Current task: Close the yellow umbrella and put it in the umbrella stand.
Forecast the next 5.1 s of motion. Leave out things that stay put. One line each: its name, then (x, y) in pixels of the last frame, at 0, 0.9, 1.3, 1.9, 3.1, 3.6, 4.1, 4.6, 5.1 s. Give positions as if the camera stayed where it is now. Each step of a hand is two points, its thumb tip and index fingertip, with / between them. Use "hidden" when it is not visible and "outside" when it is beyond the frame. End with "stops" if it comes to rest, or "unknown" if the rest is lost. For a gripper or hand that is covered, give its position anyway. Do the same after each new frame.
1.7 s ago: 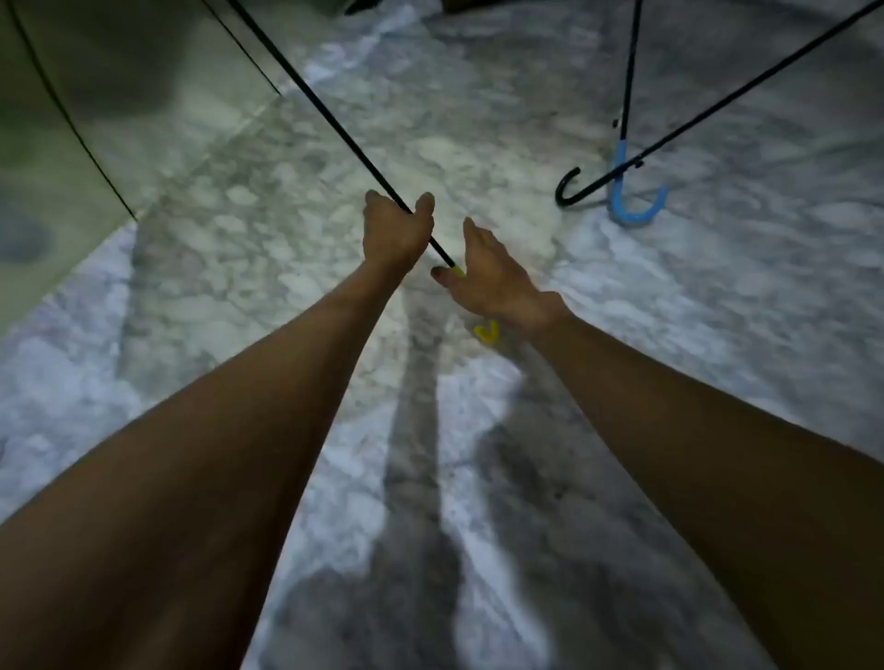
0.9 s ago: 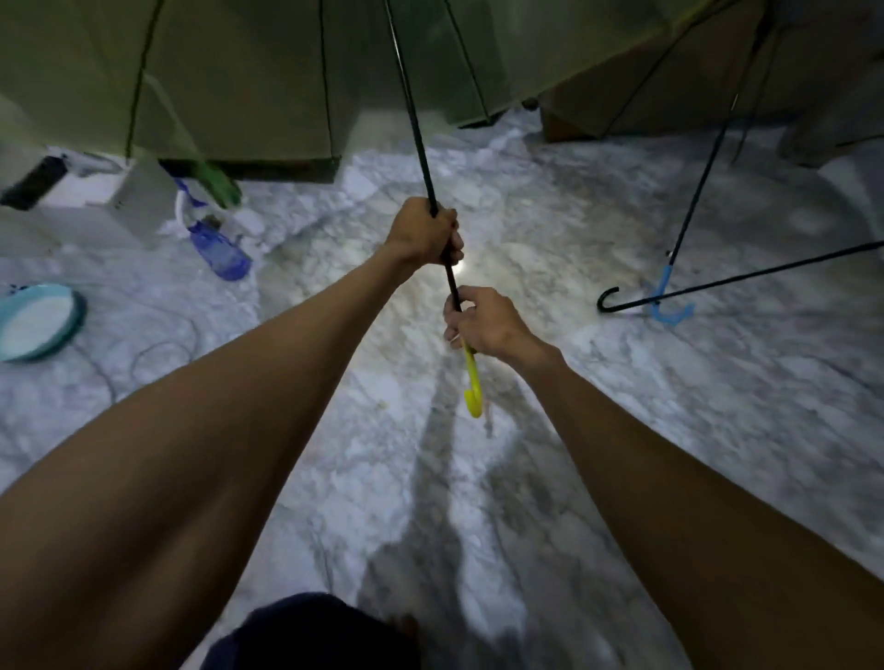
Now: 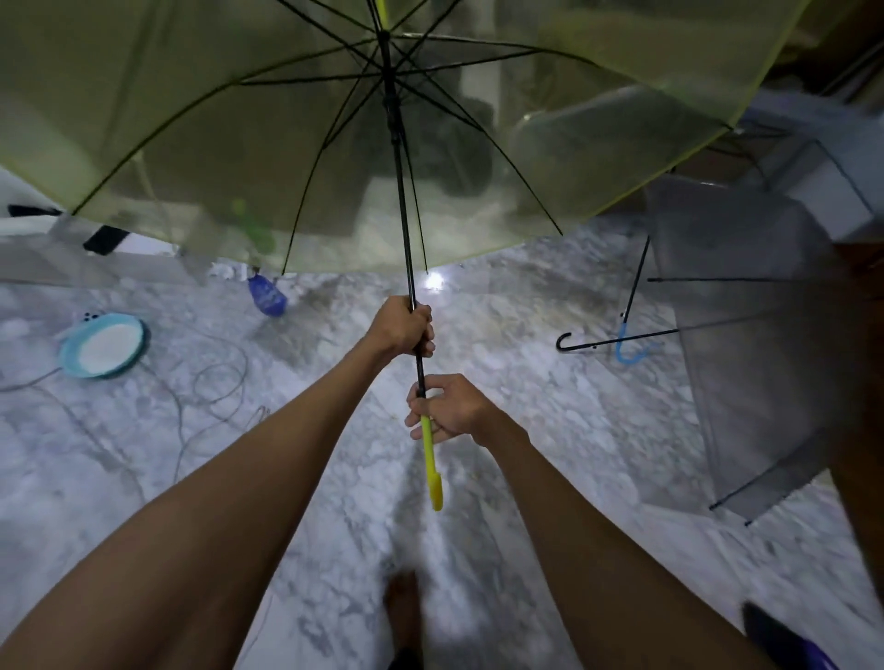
yellow umbrella: (395, 124) (249, 257) (259, 236) outside hidden hidden hidden hidden hidden
left hand: (423, 308)/(430, 321) (315, 452)/(316, 463) (282, 504)/(285, 515) (10, 102)/(116, 149) unknown
right hand: (409, 402)/(411, 405) (372, 475)/(385, 427) (247, 367)/(260, 363) outside unknown

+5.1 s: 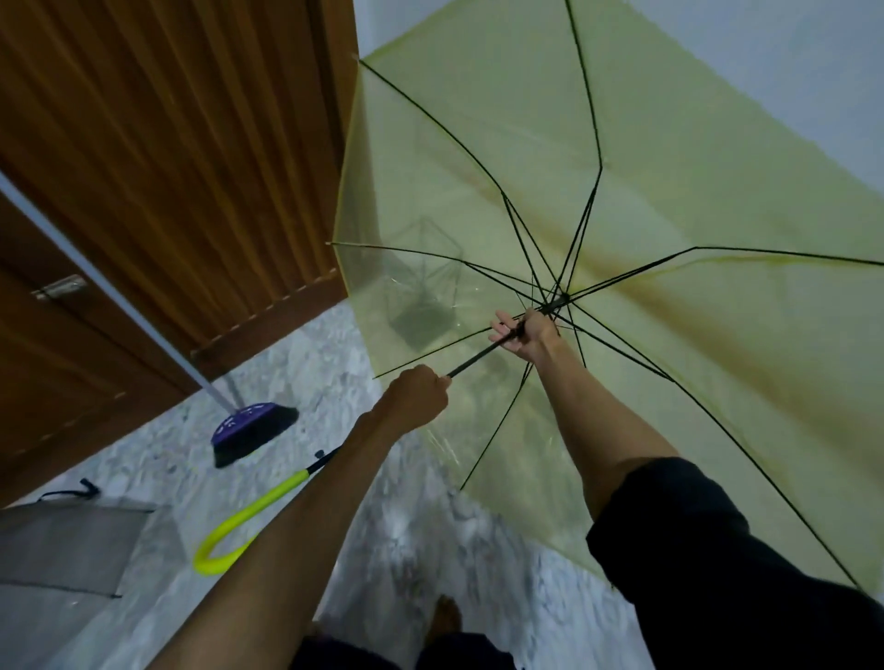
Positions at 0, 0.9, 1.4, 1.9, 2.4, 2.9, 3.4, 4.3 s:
yellow umbrella: (541, 315) (524, 326) (480, 321) (497, 338) (502, 325) (488, 327) (498, 361) (498, 363)
left hand: (442, 376)/(427, 406) (472, 382)/(467, 390) (382, 367)/(377, 376) (449, 374)/(446, 374) (451, 398)/(442, 326) (429, 373)/(417, 377) (477, 393)/(468, 395) (473, 400)/(462, 367)
right hand: (525, 319)/(501, 321) (499, 348)/(496, 348) (460, 344)/(462, 332) (474, 354)/(477, 358) (481, 341)/(479, 336) (471, 349)/(466, 343) (482, 381)/(463, 388) (477, 387)/(479, 381)

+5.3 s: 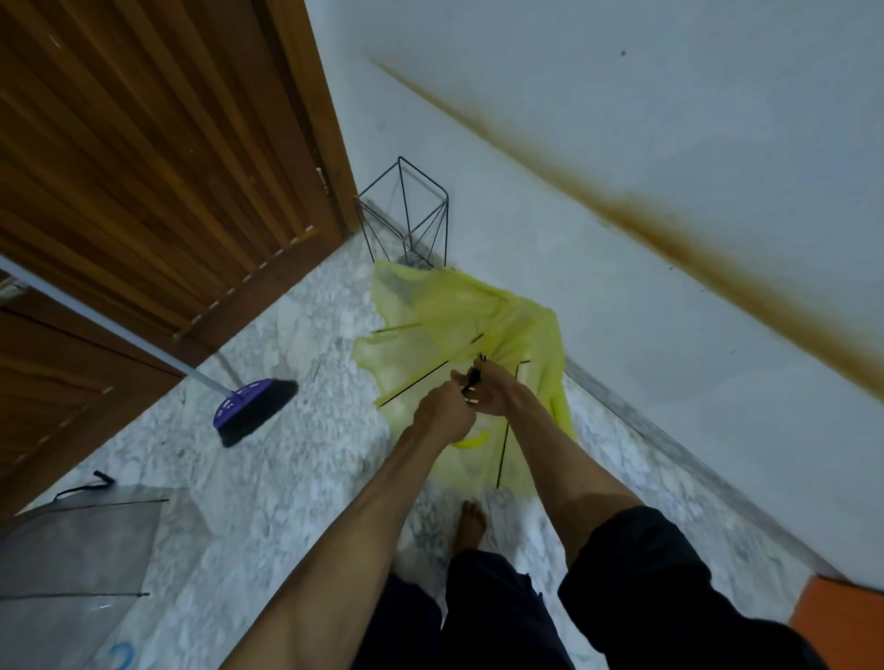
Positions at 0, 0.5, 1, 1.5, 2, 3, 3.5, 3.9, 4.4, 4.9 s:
yellow umbrella: (486, 352) (494, 350) (491, 346) (479, 339) (528, 327) (536, 216) (523, 163) (542, 134) (562, 113) (550, 121)
left hand: (464, 405)/(458, 392) (467, 394)/(468, 381) (472, 399)/(462, 395) (465, 396)/(461, 399) (451, 337)/(457, 304) (557, 230)/(572, 217) (561, 206)/(555, 189) (584, 195)/(581, 154) (598, 123)/(619, 116) (593, 191)/(608, 153)
right hand: (476, 372)/(475, 375) (484, 371)/(481, 374) (474, 374)/(480, 366) (466, 356)/(468, 361) (553, 379)/(557, 385) (763, 286)/(766, 277) (599, 257)/(655, 150) (670, 197)/(692, 167) (648, 189)/(706, 140) (702, 178)/(716, 164)

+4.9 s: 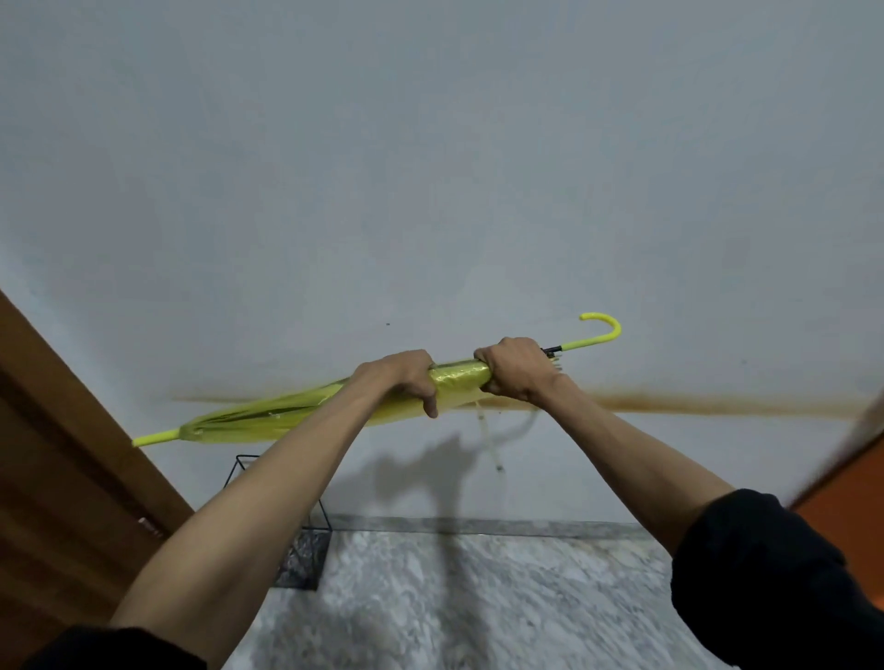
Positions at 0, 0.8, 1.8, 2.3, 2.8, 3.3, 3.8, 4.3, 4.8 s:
yellow umbrella: (384, 394) (366, 389) (374, 357) (413, 319) (416, 302) (411, 287) (415, 320) (418, 310) (396, 320)
left hand: (440, 420)/(429, 391) (440, 407)/(420, 380) (423, 369)/(418, 362) (448, 324)/(385, 344) (432, 333)/(443, 349) (436, 298)/(436, 317) (441, 316)/(435, 334) (429, 324)/(426, 338) (426, 327)/(406, 346)
right hand: (486, 377)/(487, 367) (478, 406)/(467, 335) (486, 357)/(476, 327) (499, 327)/(489, 315) (495, 325)/(497, 313) (469, 347)/(479, 339) (468, 370)/(459, 270) (467, 340)/(475, 325) (451, 367)/(450, 362)

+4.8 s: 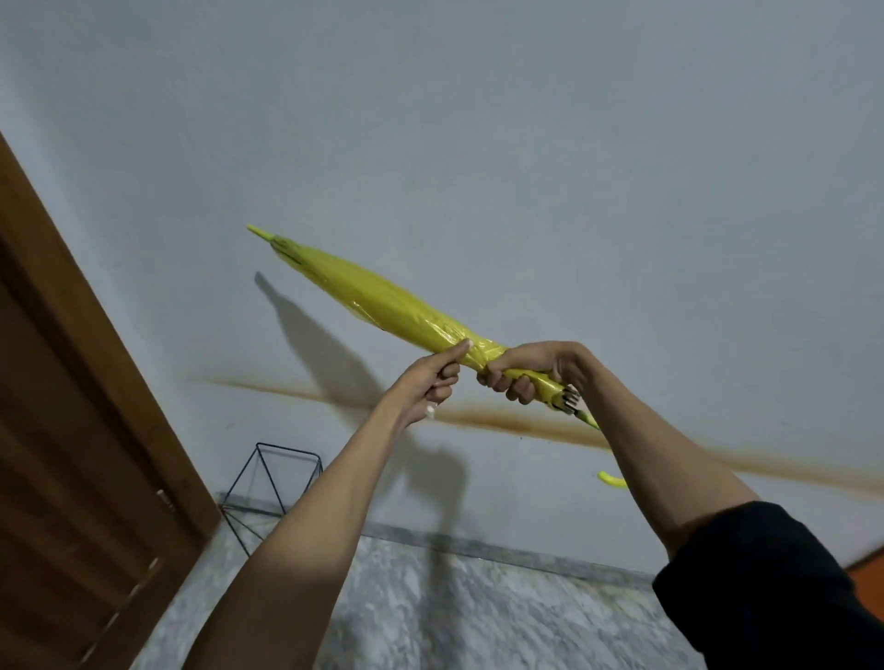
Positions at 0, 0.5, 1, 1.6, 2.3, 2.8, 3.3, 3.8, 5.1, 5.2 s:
yellow umbrella: (439, 334) (441, 331) (445, 317) (452, 329) (447, 327) (445, 308) (448, 329) (453, 331) (449, 327) (448, 326)
left hand: (468, 345)/(446, 361) (464, 335)/(450, 348) (469, 346)/(462, 363) (460, 345)/(455, 351) (458, 338)/(458, 352) (457, 336)/(461, 337) (465, 346)/(465, 347) stops
right hand: (488, 388)/(488, 383) (494, 387)/(474, 319) (487, 361)/(485, 333) (483, 368)/(473, 374) (497, 370)/(497, 361) (500, 357)/(496, 358) (484, 358)/(491, 375) (504, 366)/(504, 355) (492, 379)/(498, 377) (493, 380)/(499, 375)

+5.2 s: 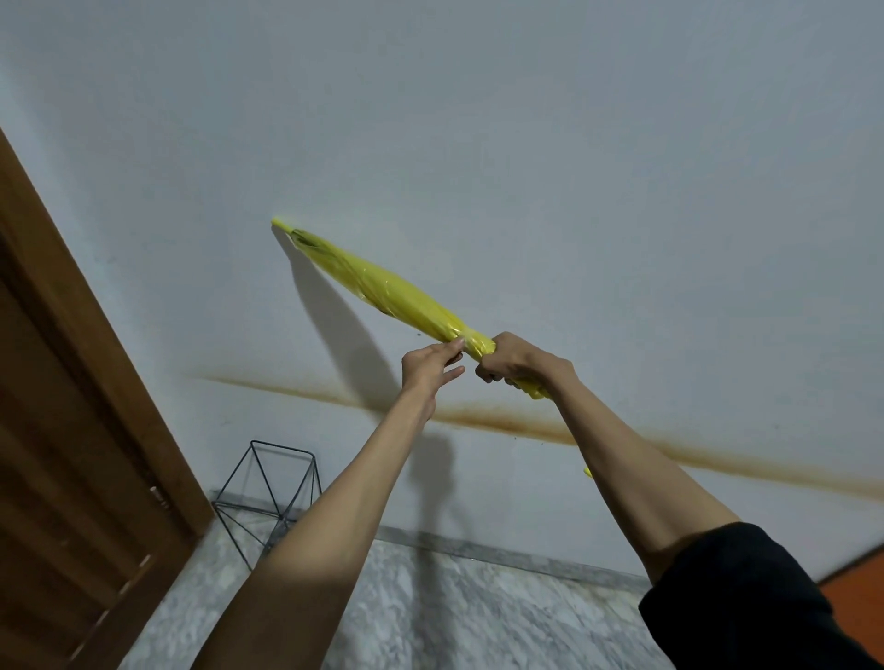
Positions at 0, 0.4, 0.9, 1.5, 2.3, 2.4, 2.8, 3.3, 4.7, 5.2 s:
yellow umbrella: (442, 325) (451, 333) (445, 346) (443, 387) (333, 414) (308, 402) (222, 376) (191, 344) (229, 451) (219, 440)
left hand: (464, 341)/(462, 349) (477, 346)/(444, 349) (468, 364)/(473, 332) (459, 378)/(438, 376) (347, 383)/(329, 380) (321, 375)/(304, 373) (248, 363)/(232, 361) (196, 307)/(182, 311) (242, 434)/(234, 436) (234, 432)/(217, 425)
right hand: (486, 379)/(492, 374) (502, 381)/(505, 377) (508, 385)/(512, 378) (480, 311)/(491, 278) (305, 342)/(316, 323) (278, 336)/(285, 313) (187, 234)/(207, 248) (158, 232)/(162, 248) (237, 400)/(236, 397) (234, 394)/(225, 381)

